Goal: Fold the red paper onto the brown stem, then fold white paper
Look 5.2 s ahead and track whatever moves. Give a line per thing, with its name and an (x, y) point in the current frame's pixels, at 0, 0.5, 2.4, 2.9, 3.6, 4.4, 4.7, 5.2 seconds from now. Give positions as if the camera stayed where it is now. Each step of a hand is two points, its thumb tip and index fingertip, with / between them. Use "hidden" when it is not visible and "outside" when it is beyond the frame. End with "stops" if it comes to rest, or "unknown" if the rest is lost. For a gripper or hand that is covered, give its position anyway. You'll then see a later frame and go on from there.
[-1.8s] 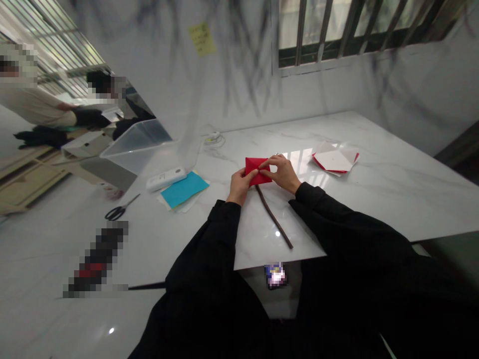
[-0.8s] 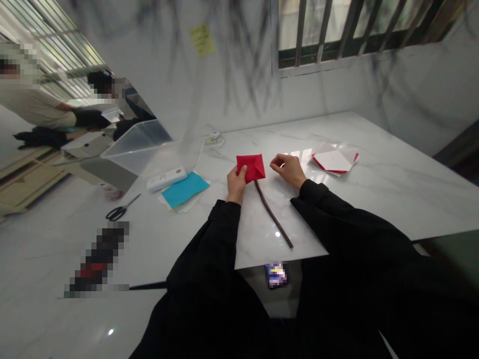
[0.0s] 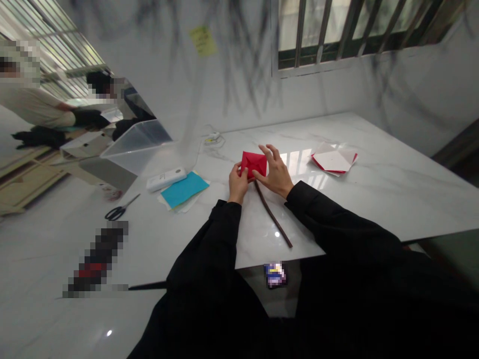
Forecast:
red folded paper envelope: (254, 166) (256, 162) (182, 196) (182, 191) stops
left hand: (250, 166)/(246, 163) (249, 169)/(246, 166) (205, 196)/(201, 185) (204, 189)/(200, 180) (203, 183)/(199, 175) (239, 171)/(238, 183) (240, 171)/(240, 183) (242, 172)/(243, 182)
right hand: (256, 170)/(259, 146) (274, 169)/(263, 164) (263, 175)/(260, 172) (264, 176)/(259, 173) (264, 175)/(260, 173) (313, 160)/(317, 160) (318, 158)/(321, 162) (320, 158)/(324, 161)

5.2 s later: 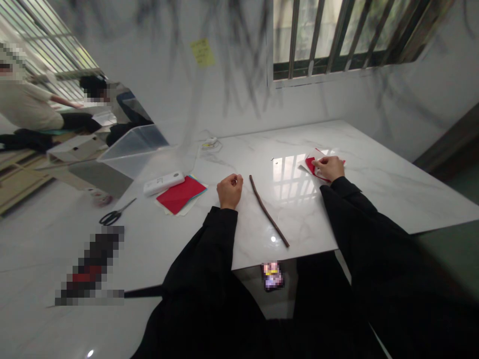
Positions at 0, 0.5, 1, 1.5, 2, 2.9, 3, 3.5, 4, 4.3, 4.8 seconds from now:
white folded paper envelope: (328, 159) (332, 156) (243, 165) (242, 169) (250, 171) (252, 176) (252, 176) (253, 175) (259, 167) (256, 168) (253, 171)
left hand: (240, 176)/(241, 186) (241, 175)/(242, 185) (242, 168)/(243, 164) (243, 174)/(236, 165) (242, 170)/(240, 172) (251, 176)/(240, 166) (252, 176)/(242, 168) (249, 173)/(244, 170) (252, 190)/(255, 176) (258, 181)/(254, 179) (252, 176)/(238, 164)
right hand: (314, 162)/(317, 165) (330, 150)/(332, 153) (254, 173)/(253, 175) (258, 167)/(263, 164) (260, 171)/(262, 170) (254, 178)/(256, 181) (254, 177)/(256, 180) (255, 176)/(257, 179) (259, 169)/(261, 172) (257, 173)/(259, 176) (254, 177)/(256, 179)

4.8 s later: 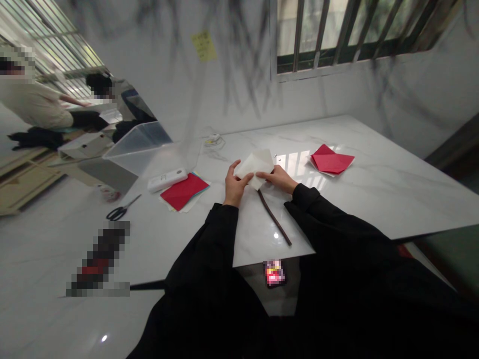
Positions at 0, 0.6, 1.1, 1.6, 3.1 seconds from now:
left hand: (254, 173)/(240, 161) (254, 174)/(241, 162) (256, 174)/(247, 165) (256, 175)/(252, 168) (257, 174)/(256, 173)
right hand: (256, 174)/(258, 176) (273, 151)/(260, 167) (256, 175)/(257, 177) (258, 168)/(259, 175) (256, 173)/(257, 174)

